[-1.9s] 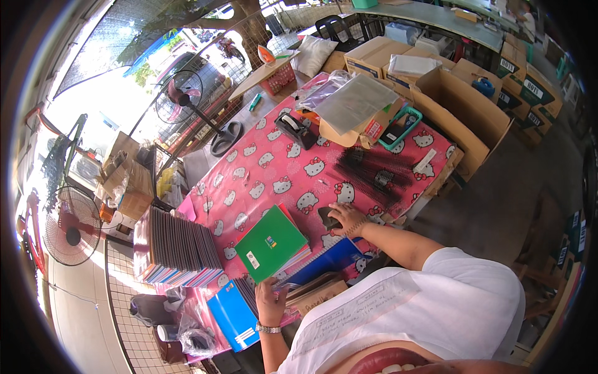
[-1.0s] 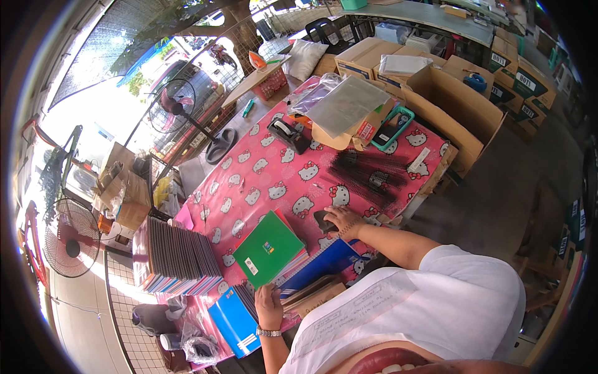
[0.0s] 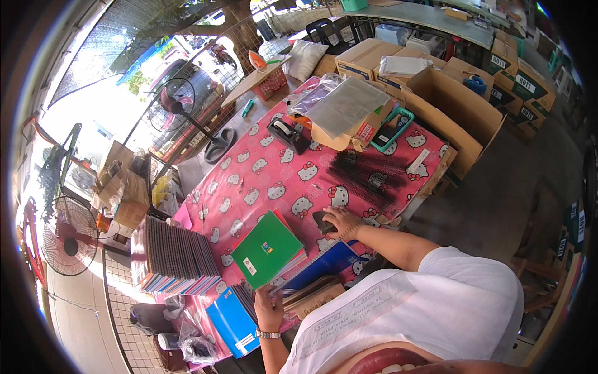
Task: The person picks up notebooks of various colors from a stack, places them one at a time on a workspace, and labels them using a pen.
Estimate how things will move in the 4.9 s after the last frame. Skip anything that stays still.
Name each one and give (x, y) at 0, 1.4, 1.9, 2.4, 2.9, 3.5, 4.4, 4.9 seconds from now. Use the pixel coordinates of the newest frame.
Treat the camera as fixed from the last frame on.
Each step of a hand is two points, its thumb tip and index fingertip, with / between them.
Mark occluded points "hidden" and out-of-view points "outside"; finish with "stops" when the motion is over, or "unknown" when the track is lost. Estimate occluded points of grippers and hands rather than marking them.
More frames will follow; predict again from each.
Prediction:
blue-handled pliers: hidden hidden hidden hidden hidden hidden (362, 238) (374, 218)
right hand: (329, 235)/(325, 218) (328, 235)/(324, 218) (329, 235)/(325, 218) (329, 235)/(326, 217) (329, 232)/(326, 215) (329, 233)/(326, 216) (359, 248)/(355, 227) (364, 220)/(368, 208)

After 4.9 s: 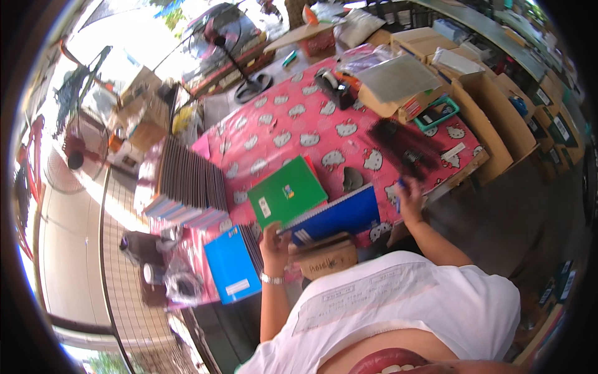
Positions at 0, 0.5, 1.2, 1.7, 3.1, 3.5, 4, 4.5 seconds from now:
dark blue spiral notebook: (335, 218) (337, 211) (332, 218) (185, 291) (233, 263) stops
green notebook: (287, 194) (287, 194) (287, 194) (287, 194) (287, 194) (287, 191) (288, 178) (319, 226)
blue-handled pliers: (400, 192) (285, 242) (284, 252) (359, 221) (386, 211) stops
black spiral binding coil: hidden hidden hidden hidden hidden (403, 159) (395, 144) hidden
left hand: (284, 233)/(281, 228) (290, 225)/(286, 221) (276, 233)/(272, 229) (170, 252)/(172, 251) (263, 225)/(253, 213) (297, 218)/(298, 205) (273, 197)/(276, 186) (294, 236)/(298, 225)
right hand: (393, 190)/(398, 180) (317, 249)/(308, 226) (311, 248)/(306, 237) (378, 220)/(373, 205) (402, 156)/(402, 146) (402, 166)/(405, 160) (397, 144)/(399, 142) (341, 230)/(336, 222)

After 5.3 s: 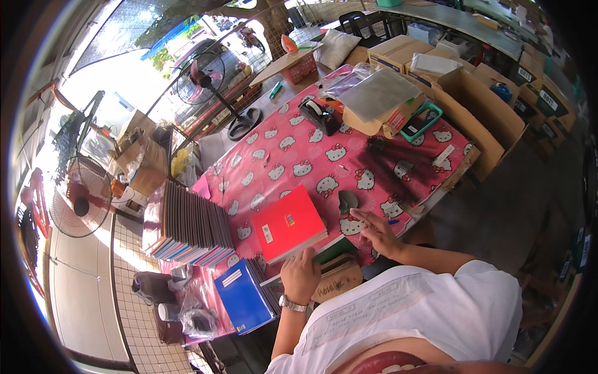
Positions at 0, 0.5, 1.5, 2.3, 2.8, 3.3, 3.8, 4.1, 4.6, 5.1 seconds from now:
green notebook: (325, 252) (301, 268) stops
black spiral binding coil: hidden hidden (346, 233) (343, 239) (343, 242) stops
left hand: (314, 262)/(312, 253) (335, 251)/(328, 249) (343, 250)/(329, 254) (342, 251)/(329, 255) (342, 251)/(330, 254) (341, 251)/(329, 253) (340, 254)/(329, 255) (341, 253)/(330, 255) (342, 253)/(330, 255) (341, 253)/(331, 248)
right hand: (362, 228)/(354, 213) (353, 246)/(341, 230) (348, 239)/(341, 235) (360, 233)/(341, 238) (356, 236)/(341, 240) (355, 242)/(343, 242) (350, 253)/(344, 247) (352, 245)/(346, 237) (349, 248)/(344, 243) (351, 246)/(342, 238)

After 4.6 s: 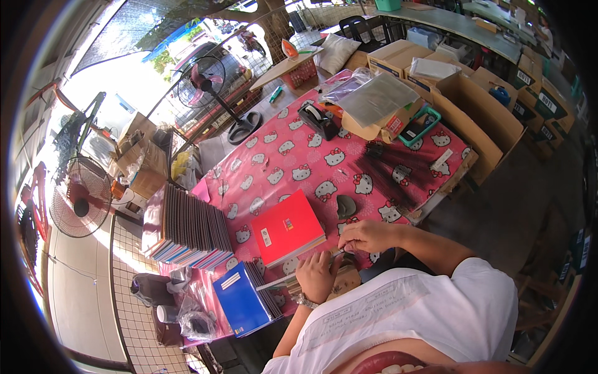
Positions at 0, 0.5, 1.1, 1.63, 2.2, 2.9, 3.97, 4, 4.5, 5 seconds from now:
dark green rubber pad: (347, 206) (347, 206) (347, 206) (343, 209) (347, 214) (392, 232) (335, 250) stops
black spiral binding coil: (341, 251) (341, 249) (338, 252) (345, 254) (346, 253) (345, 256) (336, 259) (335, 260) (336, 263) (337, 259)
left hand: (340, 256)/(328, 258) (339, 257)/(329, 252) (335, 261)/(333, 250) (334, 259)/(330, 250) (334, 259)/(332, 252) (336, 262)/(333, 254) (331, 267)/(322, 263) (331, 267)/(322, 262) (332, 270)/(320, 265) (331, 268)/(317, 268)
right hand: (347, 252)/(342, 246) (349, 249)/(340, 241) (343, 249)/(335, 241) (345, 231)/(331, 212) (345, 227)/(339, 213) (394, 214)/(375, 236) (339, 259)/(331, 258) (340, 258)/(331, 259) (341, 260)/(330, 262) (338, 259)/(327, 261)

